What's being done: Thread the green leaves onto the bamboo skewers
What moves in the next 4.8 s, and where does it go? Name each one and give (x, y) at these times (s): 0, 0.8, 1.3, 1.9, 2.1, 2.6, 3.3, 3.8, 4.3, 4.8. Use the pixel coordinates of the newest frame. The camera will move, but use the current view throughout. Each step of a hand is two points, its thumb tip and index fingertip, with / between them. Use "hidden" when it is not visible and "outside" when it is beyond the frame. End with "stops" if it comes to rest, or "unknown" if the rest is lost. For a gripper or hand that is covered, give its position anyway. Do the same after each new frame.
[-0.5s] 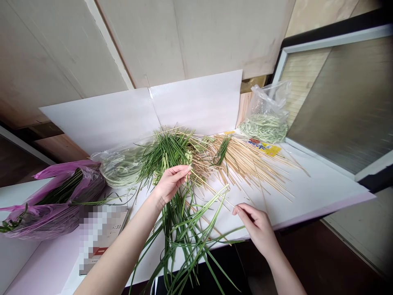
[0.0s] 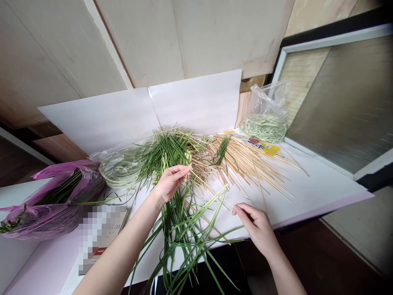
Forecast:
long green chive leaf: (170, 213) (172, 215) (177, 222) hidden hidden hidden hidden hidden hidden hidden
left hand: (190, 169)/(190, 169) (192, 171)/(192, 172) (204, 181)/(201, 184) (172, 162)/(171, 158) (168, 165)/(162, 164) (170, 165)/(165, 165) (189, 167)/(189, 166) (188, 168)/(189, 168) stops

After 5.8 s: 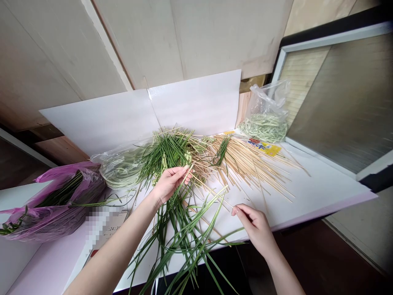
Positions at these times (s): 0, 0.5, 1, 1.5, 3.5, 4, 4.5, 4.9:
bamboo skewer with green leaves: (218, 198) (216, 198) (208, 182) (158, 90) hidden hidden hidden hidden
bamboo skewer: hidden hidden hidden hidden (267, 231) (297, 278) (290, 269) (285, 261)
long green chive leaf: (170, 210) (178, 221) hidden hidden hidden hidden hidden hidden
long broad green chive leaf: (208, 245) (208, 245) (208, 245) (208, 245) (208, 245) (205, 246) (212, 236) (180, 212)
left hand: (188, 170)/(192, 172) (207, 188)/(205, 190) (186, 160)/(185, 166) (122, 85)/(123, 87) (131, 245)/(141, 239) (222, 245)/(225, 237) (235, 231)/(234, 228) (191, 182)/(195, 184)
right hand: (235, 208)/(234, 218) (232, 209)/(231, 218) (240, 206)/(232, 201) (248, 204)/(239, 201) (258, 193)/(266, 214) (298, 231)/(291, 252) unknown

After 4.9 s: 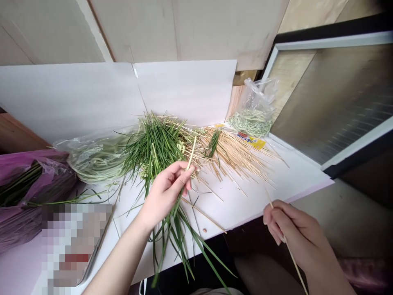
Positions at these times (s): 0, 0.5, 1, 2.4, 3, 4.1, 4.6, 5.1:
bamboo skewer: (286, 242) (240, 215) (244, 219) (247, 228) (243, 227) (212, 208) (225, 200) (231, 193)
long broad green chive leaf: (177, 205) (177, 219) (181, 221) (187, 231) (187, 233) (191, 237) (198, 235) (204, 226)
left hand: (195, 171)/(197, 174) (198, 181)/(199, 184) (205, 185)/(205, 191) (215, 200)/(207, 198) (212, 199)/(206, 197) (208, 201)/(202, 203) (197, 185)/(197, 184) (188, 175)/(188, 173)
right hand: (269, 209)/(269, 228) (233, 209)/(236, 229) (229, 208)/(243, 226) (227, 214)/(236, 232) (225, 215)/(234, 234) (224, 213)/(227, 229) (232, 205)/(232, 221) (243, 198)/(235, 208)

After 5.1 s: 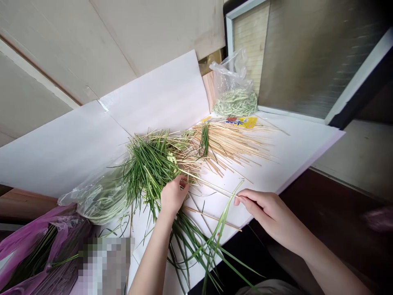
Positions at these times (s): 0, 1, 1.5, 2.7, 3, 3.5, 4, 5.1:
bamboo skewer: (228, 194) (216, 195) (215, 198) (213, 198) (209, 199) (216, 190) (216, 189) (215, 195)
long broad green chive leaf: (217, 234) (215, 231) (213, 236) (210, 238) (207, 239) (215, 230) (216, 231) (219, 236)
long green chive leaf: (187, 225) (178, 223) (180, 226) (186, 231) (192, 233) (201, 216) (205, 219) (201, 237)
long thin green chive leaf: hidden hidden hidden hidden hidden hidden (180, 227) (99, 191)
left hand: (188, 184)/(188, 182) (168, 185)/(171, 183) (171, 186)/(174, 187) (192, 193)/(191, 194) (211, 204)/(209, 203) (183, 190)/(182, 187) (178, 188)/(179, 189) (61, 161)/(59, 164)
right hand: (241, 196)/(238, 209) (226, 199)/(229, 207) (222, 201)/(226, 209) (221, 201)/(221, 209) (216, 203)/(214, 209) (226, 193)/(226, 197) (227, 196)/(227, 200) (224, 197)/(226, 205)

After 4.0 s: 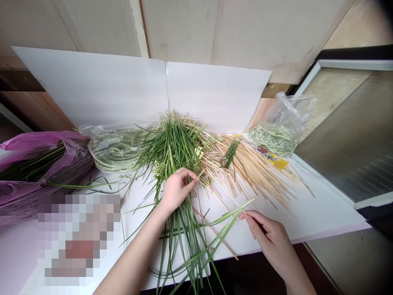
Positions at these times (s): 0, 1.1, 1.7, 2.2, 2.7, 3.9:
bamboo skewer: (235, 203) (229, 207) (231, 208) (225, 209) (225, 212) (226, 212)
long green chive leaf: (210, 225) (198, 238) (204, 237) (205, 239) (204, 244) (205, 244)
long thin green chive leaf: (182, 217) (168, 142) (179, 221) (176, 217) (176, 220) (177, 221)
left hand: (197, 180)/(196, 181) (163, 94)/(156, 96) (195, 182)/(194, 182) (189, 184)/(189, 182) (190, 184)/(191, 185) (191, 185)/(191, 189)
right hand: (247, 216)/(240, 220) (240, 215)/(235, 223) (240, 215)/(236, 225) (236, 218)/(235, 231) stops

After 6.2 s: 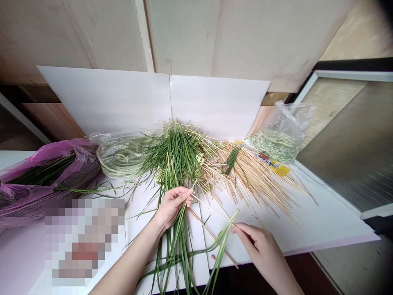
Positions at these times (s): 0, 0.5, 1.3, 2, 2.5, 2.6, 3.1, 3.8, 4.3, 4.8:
bamboo skewer: (226, 220) (225, 219) (222, 220) (221, 219) (213, 219) (212, 219) (216, 215) (214, 218) (219, 215) (221, 217)
long green chive leaf: (204, 251) (204, 250) (204, 253) (203, 252) (199, 254) (199, 255) (200, 254) (198, 259) (199, 256) (200, 255)
long thin green chive leaf: (178, 228) (180, 228) (178, 228) (183, 230) (193, 249) (193, 249) (195, 248) (193, 250) (197, 248) (199, 248)
long green chive leaf: hidden hidden hidden hidden hidden hidden hidden (174, 214) (178, 217) (180, 221)
left hand: (192, 191)/(192, 195) (192, 191)/(190, 196) (189, 189)/(189, 193) (192, 193)/(191, 197) (212, 219)/(208, 220) (211, 220)/(209, 220) (177, 183)/(175, 173) (171, 180)/(172, 174) (177, 182)/(181, 184) (186, 189)/(189, 189)
right hand: (235, 227)/(235, 242) (235, 226)/(233, 238) (231, 227)/(231, 239) (229, 226)/(228, 239) (221, 228)/(216, 236) (221, 228)/(217, 236) (225, 224)/(220, 232) (223, 227)/(219, 235) (230, 228)/(226, 234) (233, 228)/(226, 233)

